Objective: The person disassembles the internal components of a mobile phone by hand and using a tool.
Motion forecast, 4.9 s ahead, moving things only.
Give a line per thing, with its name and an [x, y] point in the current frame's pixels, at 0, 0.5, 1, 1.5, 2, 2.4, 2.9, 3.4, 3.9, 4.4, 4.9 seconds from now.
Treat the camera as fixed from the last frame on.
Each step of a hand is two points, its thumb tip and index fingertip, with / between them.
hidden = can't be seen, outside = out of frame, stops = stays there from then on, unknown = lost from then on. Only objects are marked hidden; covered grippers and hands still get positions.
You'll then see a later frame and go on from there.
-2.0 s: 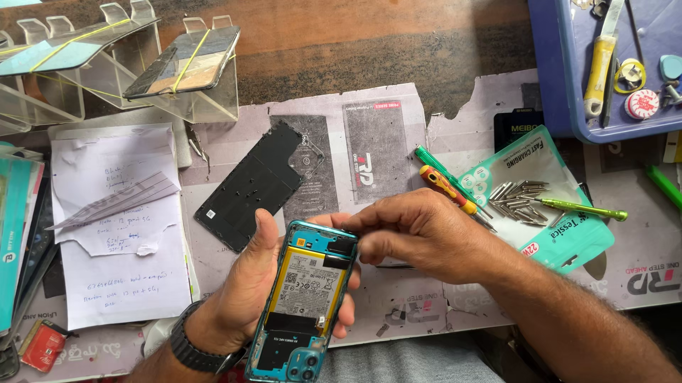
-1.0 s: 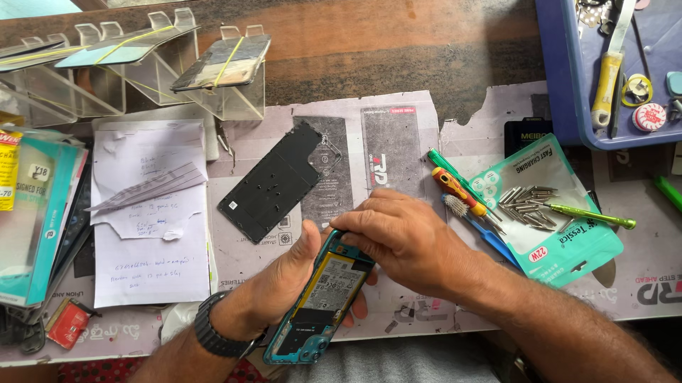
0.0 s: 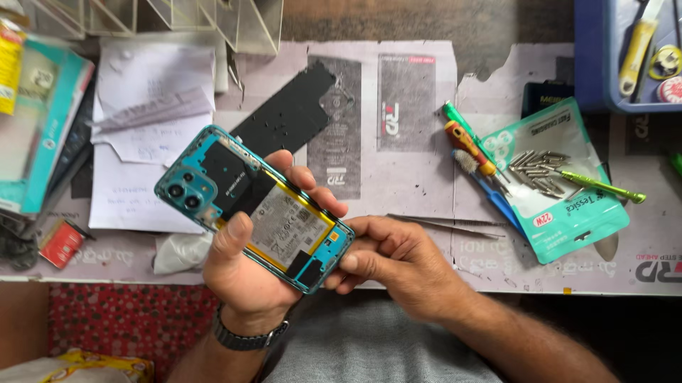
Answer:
opened teal smartphone: [256, 210] [260, 212] [270, 208] [275, 210] [270, 212] [269, 215] [266, 217] [269, 221] [273, 220] [267, 211] [263, 205]
metal tweezers: [445, 223] [445, 223] [445, 223] [435, 214] [435, 204] [446, 202] stops
left hand: [238, 221]/[286, 165] [242, 230]/[293, 167] [272, 233]/[304, 160] [266, 232]/[306, 166] [256, 232]/[304, 174] [259, 238]/[303, 173] [254, 237]/[309, 182] [247, 233]/[302, 183] [249, 239]/[305, 185] [239, 229]/[299, 179] [239, 230]/[296, 174]
right hand: [349, 258]/[329, 241] [362, 253]/[354, 233] [367, 245]/[361, 233] [443, 223]/[437, 204] [438, 217]/[439, 196] [359, 250]/[359, 239] [353, 247]/[358, 241] [433, 246]/[436, 245] [364, 264]/[361, 244] [340, 293]/[332, 276] [331, 291]/[329, 281]

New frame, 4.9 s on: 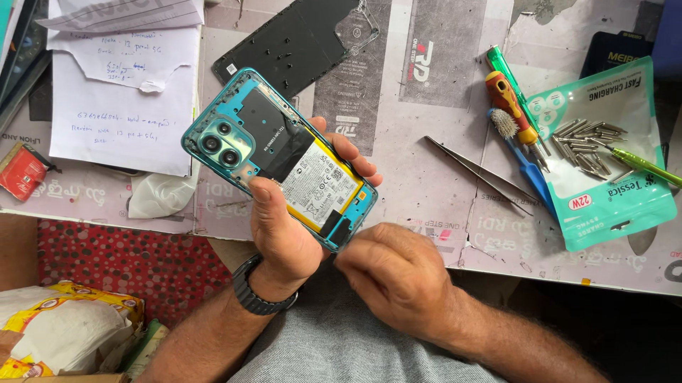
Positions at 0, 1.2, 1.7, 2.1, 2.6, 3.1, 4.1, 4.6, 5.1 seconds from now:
opened teal smartphone: [279, 162] [307, 185] [319, 187] [338, 189] [338, 197] [353, 195] [358, 190] [359, 194] [361, 194]
metal tweezers: [481, 173] [481, 173] [481, 172] [546, 229] [416, 256] [419, 242] [422, 233] [431, 222] [435, 224]
left hand: [250, 189]/[318, 129] [234, 189]/[358, 157] [267, 167]/[370, 160] [299, 157]/[382, 166] [303, 170]/[382, 181] [320, 165]/[384, 175] [329, 156]/[382, 172] [319, 156]/[392, 184] [321, 157]/[394, 188]
right hand: [345, 266]/[346, 256] [335, 290]/[333, 259] [488, 204]/[493, 158] [512, 238]/[501, 220] [362, 261]/[364, 241] [357, 244]/[370, 239] [370, 230]/[381, 222] [372, 215]/[387, 215] [373, 212]/[392, 214]

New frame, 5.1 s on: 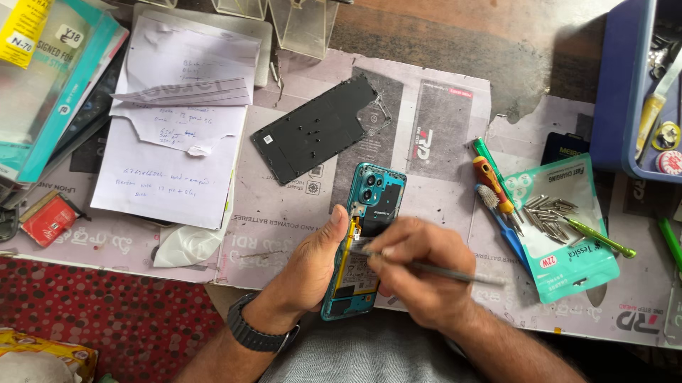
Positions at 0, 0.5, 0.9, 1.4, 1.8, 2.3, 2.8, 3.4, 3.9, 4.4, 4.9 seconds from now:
metal tweezers: [426, 268] [421, 282] [420, 288] [413, 300] [399, 311] [409, 308] [396, 322] [439, 291] [381, 336] [422, 296] [386, 333]
right hand: [378, 256]/[396, 258] [376, 267]/[392, 266] [371, 274]/[386, 271] [359, 287]/[375, 286] [354, 295]/[370, 294] [358, 305]/[366, 299] [350, 303]/[364, 303] [386, 281]/[402, 272] [357, 317]/[343, 282] [374, 267]/[375, 246] [356, 306]/[346, 282]

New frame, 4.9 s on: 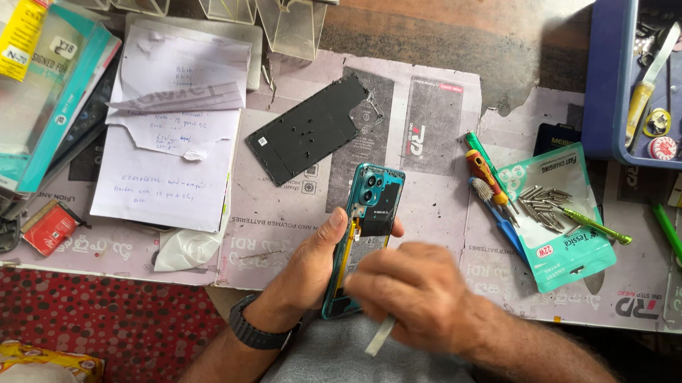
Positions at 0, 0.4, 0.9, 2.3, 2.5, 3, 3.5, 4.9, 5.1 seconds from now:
opened teal smartphone: [363, 240] [363, 246] [364, 246] [354, 231] [354, 233] [353, 235] [347, 233] [334, 222] [330, 222]
metal tweezers: [389, 322] [376, 315] [393, 272] [366, 330] [371, 318] [367, 354] [385, 382] [424, 340] [421, 337]
left hand: [334, 210]/[391, 225] [327, 210]/[392, 231] [326, 214]/[391, 243] [328, 199]/[383, 222] [327, 204]/[381, 226] [324, 204]/[381, 227] [320, 203]/[380, 228] [290, 219]/[356, 193] [282, 226]/[349, 194]
right hand: [359, 299]/[347, 275] [375, 289]/[345, 257] [382, 270]/[362, 227] [361, 312]/[327, 281] [366, 312]/[331, 278] [361, 331]/[326, 295] [370, 361]/[337, 311] [394, 341]/[399, 316] [388, 334]/[396, 314]

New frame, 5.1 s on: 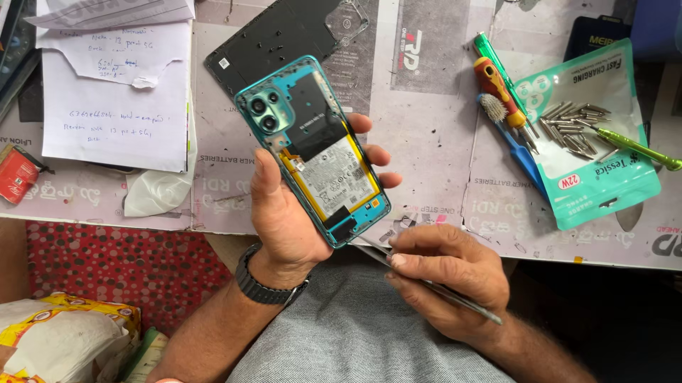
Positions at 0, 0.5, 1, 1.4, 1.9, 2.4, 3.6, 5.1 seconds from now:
metal tweezers: [426, 281] [424, 296] [442, 285] [426, 294] [420, 300] [422, 296] [429, 268] [428, 272]
left hand: [249, 158]/[341, 118] [256, 176]/[344, 130] [264, 172]/[343, 132] [270, 178]/[341, 135] [269, 174]/[345, 136] [267, 173]/[337, 135] [261, 169]/[337, 140] [262, 174]/[335, 141]
right hand: [392, 276]/[398, 257] [387, 271]/[412, 272] [400, 266]/[421, 258] [387, 265]/[403, 262] [383, 274]/[400, 272] [379, 268]/[396, 265] [391, 260]/[399, 259] [393, 263]/[403, 262]

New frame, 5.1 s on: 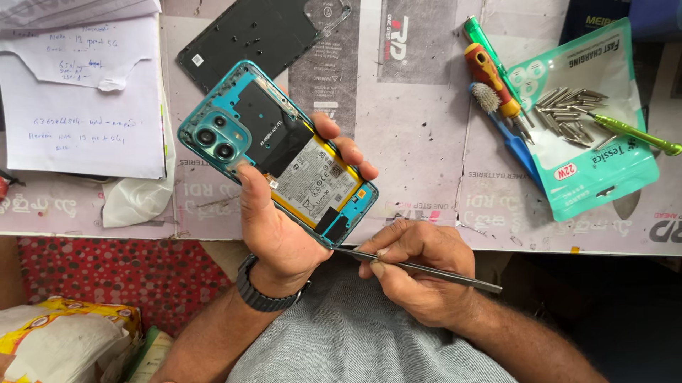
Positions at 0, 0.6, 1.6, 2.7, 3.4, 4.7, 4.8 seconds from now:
metal tweezers: [418, 269] [408, 287] [425, 276] [357, 267] [398, 312] [410, 291] [409, 292]
left hand: [233, 177]/[314, 135] [274, 197]/[322, 138] [317, 197]/[326, 144] [268, 193]/[336, 143] [242, 187]/[321, 133] [227, 181]/[335, 139] [226, 180]/[336, 139]
right hand: [381, 260]/[391, 260] [377, 269]/[392, 264] [382, 261]/[395, 255] [352, 256]/[352, 239] [378, 292]/[377, 278] [375, 283]/[375, 277] [372, 283]/[372, 277]

